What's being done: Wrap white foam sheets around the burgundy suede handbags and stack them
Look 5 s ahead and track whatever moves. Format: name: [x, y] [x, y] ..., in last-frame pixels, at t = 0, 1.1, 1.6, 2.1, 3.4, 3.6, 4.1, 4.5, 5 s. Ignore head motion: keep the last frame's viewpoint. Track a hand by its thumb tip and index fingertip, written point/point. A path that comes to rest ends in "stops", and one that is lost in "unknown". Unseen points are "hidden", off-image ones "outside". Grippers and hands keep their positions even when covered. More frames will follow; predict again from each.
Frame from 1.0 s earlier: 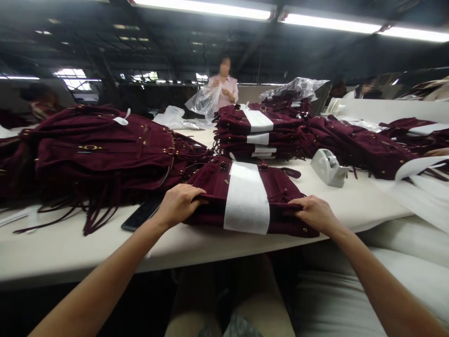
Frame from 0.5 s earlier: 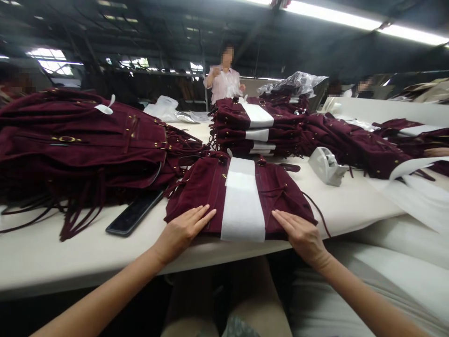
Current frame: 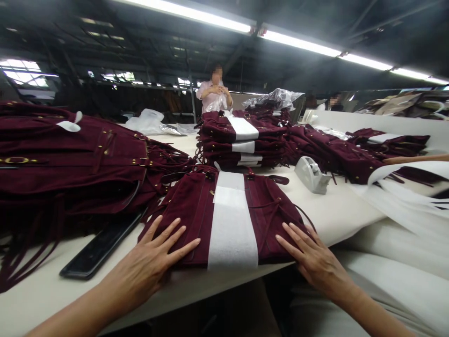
burgundy suede handbag: [232, 218] [234, 231] [232, 229] [230, 230] [240, 229] [237, 226] [236, 224] [235, 225] [238, 231]
white foam strip: [232, 218] [239, 231] [238, 229] [237, 229] [240, 228] [237, 225] [236, 224] [235, 224] [237, 231]
left hand: [172, 265]/[199, 242] [172, 281]/[200, 259] [198, 217]/[192, 222] [174, 212]/[160, 217] [179, 201]/[179, 204] [179, 207]/[173, 203] [197, 210]/[194, 198] unknown
right hand: [301, 253]/[277, 237] [285, 212]/[297, 212] [287, 201]/[287, 206] [282, 207]/[281, 202] [276, 195]/[278, 195] [279, 194]/[281, 183] [266, 198]/[270, 190] [261, 201]/[260, 192] [268, 193]/[264, 189]

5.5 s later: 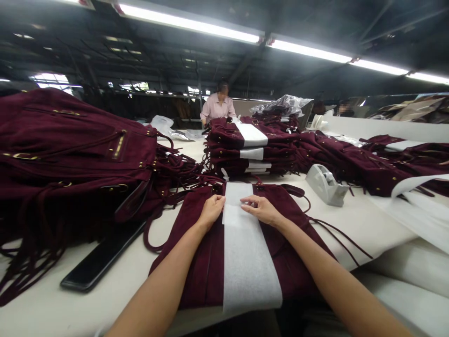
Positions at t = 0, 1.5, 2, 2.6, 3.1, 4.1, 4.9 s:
left hand: [225, 198]/[226, 201] [234, 214]/[228, 198] [246, 232]/[240, 223] [243, 238]/[239, 227] [245, 238]/[241, 227] [227, 236]/[230, 218] [249, 225]/[247, 210]
right hand: [242, 207]/[240, 202] [251, 196]/[257, 198] [240, 192]/[244, 193] [239, 199]/[241, 199] stops

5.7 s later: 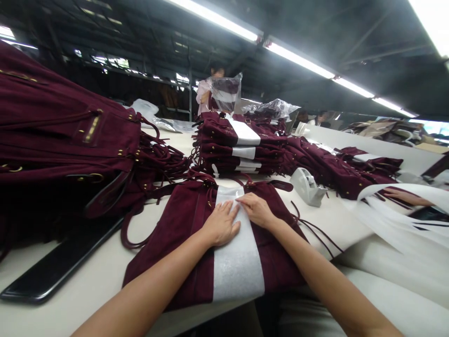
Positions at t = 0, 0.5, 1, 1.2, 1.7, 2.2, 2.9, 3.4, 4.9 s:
white foam strip: [236, 245] [231, 247] [233, 237] [233, 240] [231, 238] [232, 236] [235, 243] stops
piece of clear tape: hidden hidden hidden hidden [323, 178] [321, 196] [254, 183] [226, 198] [224, 204]
left hand: [240, 223]/[238, 206] [238, 222]/[237, 206] [238, 221]/[238, 206] [239, 222]/[239, 206] [238, 221]/[238, 206] [238, 222]/[237, 206] [240, 222]/[239, 207] [230, 217]/[234, 210] [220, 219]/[224, 214]
right hand: [242, 201]/[234, 199] [249, 194]/[245, 184] [321, 180]/[320, 184] [310, 182]/[313, 186] [327, 174]/[325, 178] [321, 195]/[322, 200] [260, 180]/[260, 183] [224, 190]/[226, 194] [222, 211]/[229, 210]

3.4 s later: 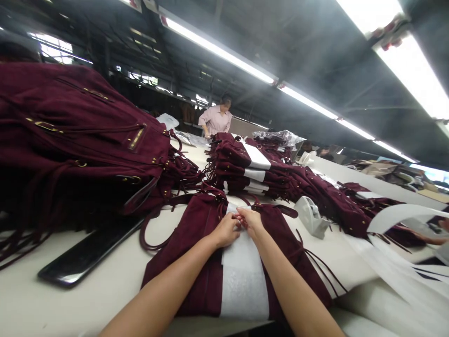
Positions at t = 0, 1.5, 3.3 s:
left hand: [239, 235]/[243, 229] [229, 235]/[234, 231] [229, 232]/[229, 232]
right hand: [236, 208]/[238, 211] [231, 227]/[237, 228] [331, 220]/[335, 224]

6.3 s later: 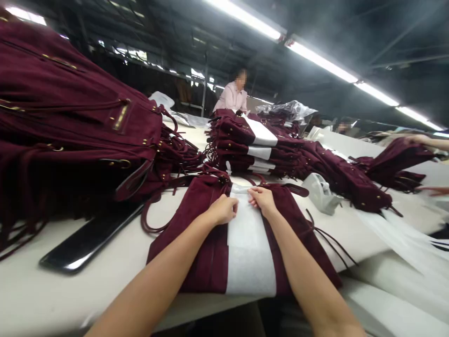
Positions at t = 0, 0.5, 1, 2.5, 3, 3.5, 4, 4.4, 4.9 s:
left hand: [232, 215]/[235, 215] [232, 215]/[235, 214] [232, 215]/[235, 215] [232, 215]/[235, 215] [232, 215]/[234, 215] [231, 215]/[235, 215] [231, 214]/[234, 215] [233, 216]/[241, 210] [221, 249]/[224, 225]
right hand: [246, 189]/[248, 191] [244, 191]/[243, 192] [244, 192]/[245, 193] [245, 192]/[247, 192] [244, 194]/[249, 191] [252, 187]/[252, 187] [245, 221]/[240, 213] [255, 285]/[251, 255] [348, 255]/[342, 253]

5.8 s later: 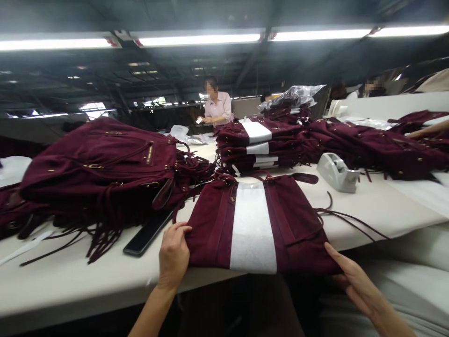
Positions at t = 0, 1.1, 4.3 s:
burgundy suede handbag: [253, 227] [274, 154] [254, 234]
white foam strip: [253, 227] [275, 153] [260, 235]
left hand: [186, 231]/[193, 230] [233, 134]/[226, 137] unknown
right hand: [324, 246]/[317, 246] [179, 14]/[196, 52] [312, 202]/[315, 207]

